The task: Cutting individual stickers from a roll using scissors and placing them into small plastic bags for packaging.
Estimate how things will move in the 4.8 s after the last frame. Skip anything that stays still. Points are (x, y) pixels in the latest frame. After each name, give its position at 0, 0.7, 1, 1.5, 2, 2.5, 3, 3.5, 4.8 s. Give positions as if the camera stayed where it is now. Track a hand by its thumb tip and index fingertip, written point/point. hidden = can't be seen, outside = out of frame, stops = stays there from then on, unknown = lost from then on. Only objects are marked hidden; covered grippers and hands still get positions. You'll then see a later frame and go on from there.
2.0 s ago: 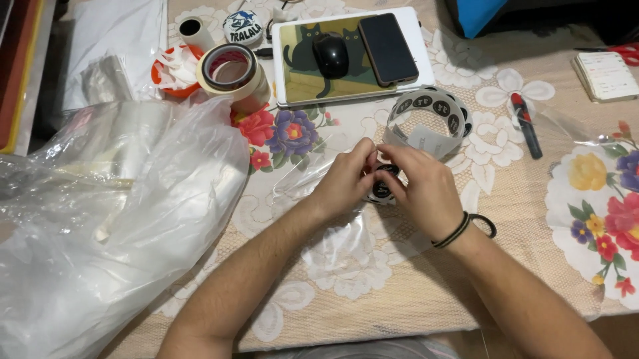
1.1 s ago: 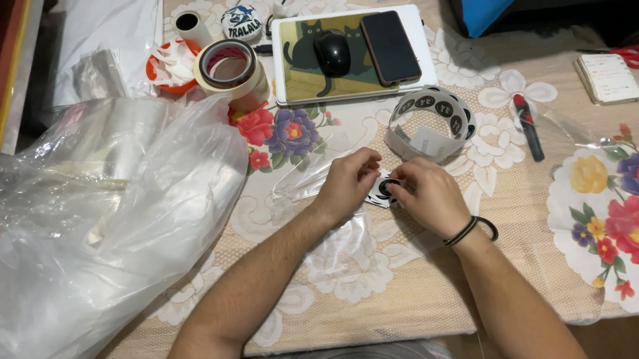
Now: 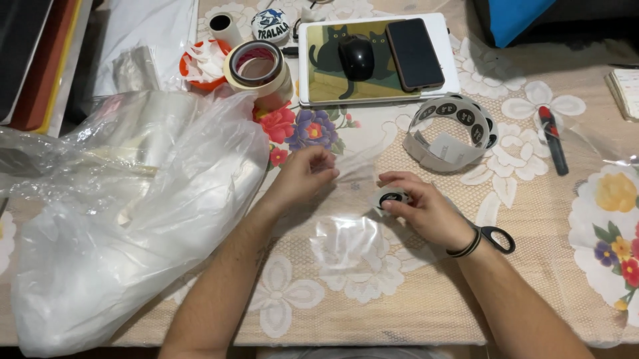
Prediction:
small clear plastic bag: (344, 214) (347, 216) (342, 217) (356, 233) (370, 242) (373, 245) (384, 209) (398, 216) (335, 159)
stack of cut black stickers: (391, 199) (387, 208) (390, 208) (380, 215) (369, 225) (363, 226) (369, 232) (364, 245) (306, 158)
left hand: (338, 177)/(332, 170) (324, 149)/(325, 143) (315, 148)/(314, 137) (361, 190)/(348, 189) (369, 206)/(348, 202) (331, 191)/(348, 199) (329, 197)/(365, 154) (343, 243)/(397, 192) (325, 224)/(370, 162)
right hand: (384, 207)/(378, 193) (382, 216)/(375, 203) (385, 215)/(377, 203) (373, 223)/(362, 225) (373, 216)/(370, 212) (367, 221)/(365, 219) (379, 229)/(366, 223) (377, 230)/(369, 225) (309, 196)/(317, 207)

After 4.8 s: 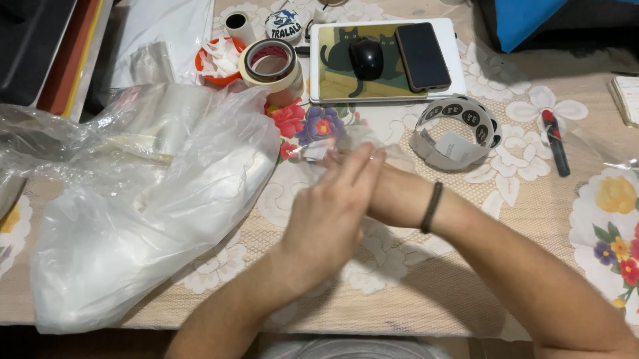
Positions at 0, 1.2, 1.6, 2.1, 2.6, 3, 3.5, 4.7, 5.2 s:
black-handled scissors: (482, 215) (482, 215) (482, 215) (482, 215) (482, 215) (467, 218) (469, 224) (396, 212) (393, 208)
small clear plastic bag: (349, 150) (340, 128) stops
stack of cut black stickers: (318, 152) (371, 190) stops
strip of round black stickers: (455, 149) (481, 121) (405, 156) (350, 222) (354, 219) (345, 212) (326, 194) (358, 194) (356, 192)
left hand: (338, 212)/(383, 152) (327, 85)/(315, 61) (381, 207)/(412, 213) (383, 228)/(376, 240) (371, 219)/(362, 230) (361, 211)/(369, 223) (351, 189)/(370, 219) (382, 191)/(385, 188) (382, 190)/(387, 184)
right hand: (321, 187)/(328, 198) (491, 129)/(498, 118) (450, 211)/(444, 212) (408, 213)/(407, 217) (389, 232)/(399, 231) (476, 240)/(474, 215) (479, 251)/(480, 214) (376, 242)/(382, 224) (374, 237)/(382, 231)

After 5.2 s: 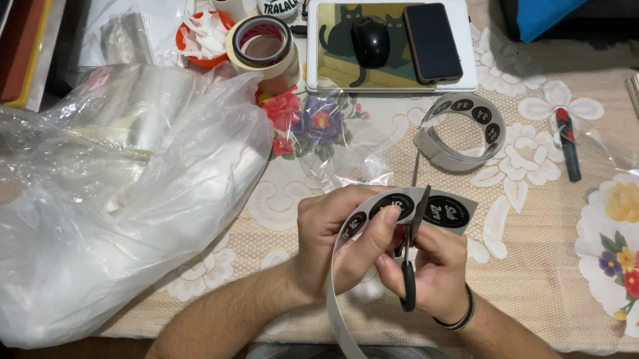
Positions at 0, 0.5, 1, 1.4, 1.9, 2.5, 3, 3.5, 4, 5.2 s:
black-handled scissors: (408, 244) (410, 235) (413, 228) (431, 204) (441, 208) (411, 226) (409, 223) (409, 223) (409, 221) (411, 232)
strip of round black stickers: (361, 214) (362, 213) (362, 203) (370, 171) (356, 171) (369, 195) (369, 193) (369, 193) (370, 193) (359, 177)
left hand: (392, 212)/(397, 203) (392, 209)/(395, 207) (396, 197)/(392, 211) (377, 178)/(370, 178) (372, 171)/(363, 181) (388, 199)/(376, 208) (388, 196)/(376, 206) (388, 197)/(376, 206) (388, 195)/(376, 207) (377, 179)/(355, 204)
right hand: (376, 252)/(384, 245) (376, 245)/(393, 252) (376, 235)/(394, 249) (388, 215)/(401, 222) (391, 214)/(406, 220) (373, 236)/(377, 220) (371, 238)/(376, 215) (371, 235)/(383, 235) (369, 235)/(381, 232) (365, 240)/(379, 234)

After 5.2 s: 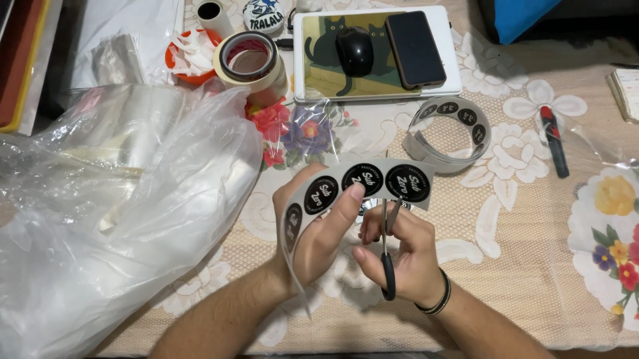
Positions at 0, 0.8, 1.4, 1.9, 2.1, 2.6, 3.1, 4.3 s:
black-handled scissors: (385, 239) (391, 229) (391, 226) (391, 223) (391, 223) (453, 214) (429, 227) (392, 227)
strip of round black stickers: (341, 186) (356, 195) (356, 195) (356, 193) (355, 193) (354, 203) (345, 189) (352, 191)
left hand: (359, 187)/(340, 213) (371, 200)/(358, 212) (372, 198)/(359, 210) (371, 196)/(356, 211) (369, 197)/(355, 209) (393, 208)/(394, 194) (364, 189)/(338, 217) (371, 192)/(358, 210)
right hand: (354, 247)/(369, 240) (357, 242)/(368, 216) (356, 240)/(367, 223) (356, 237)/(376, 246) (357, 236)/(377, 247) (399, 230)/(421, 228) (383, 257)/(395, 233) (353, 244)/(378, 247)

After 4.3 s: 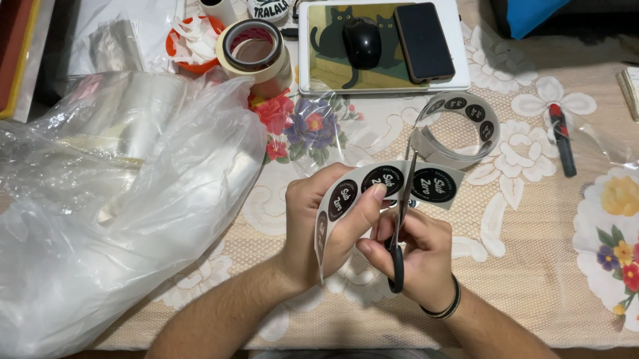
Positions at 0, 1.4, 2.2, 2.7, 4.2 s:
black-handled scissors: (398, 224) (487, 226) (393, 227) stops
strip of round black stickers: (361, 186) (387, 184) (376, 183) (374, 182) (388, 148)
left hand: (381, 188)/(367, 206) (389, 184)/(361, 213) (381, 187)/(366, 207) (379, 183)/(368, 208) (376, 154)/(362, 172)
right hand: (359, 241)/(384, 244) (435, 207)/(459, 218) (356, 249)/(372, 234) (353, 246)/(380, 246) (356, 236)/(371, 221)

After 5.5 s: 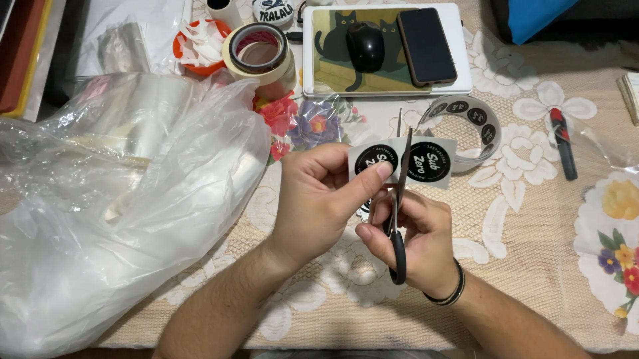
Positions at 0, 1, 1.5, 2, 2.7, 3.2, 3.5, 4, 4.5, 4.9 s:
black-handled scissors: (395, 211) (395, 202) (486, 230) (500, 248) stops
strip of round black stickers: (384, 162) (370, 155) (329, 189) (347, 188) (346, 194) (342, 199) (344, 190) (326, 182) (328, 183) (330, 190)
single round black sticker: hidden hidden (392, 200) (391, 197) (388, 201) (378, 189) (355, 197) (340, 190) stops
single round black sticker: hidden (371, 199) (371, 199) (371, 199) (367, 197) (352, 199) (346, 208) (331, 200) stops
left hand: (390, 168)/(376, 194) (380, 159)/(378, 160) (334, 195)/(335, 203) (345, 194)/(350, 202) (334, 180)/(352, 187) (347, 202)/(353, 193) (335, 187)/(353, 192) (331, 189)/(338, 183) (329, 183)/(341, 181) (328, 179)/(344, 184)
right hand: (358, 225)/(378, 228) (357, 218)/(375, 222) (483, 256)/(490, 224) (386, 213)/(392, 179) (386, 212)/(382, 202) (390, 195)/(380, 189) (361, 217)/(356, 199) (404, 218)/(411, 202) (419, 201)/(424, 195) (414, 205)/(415, 196)

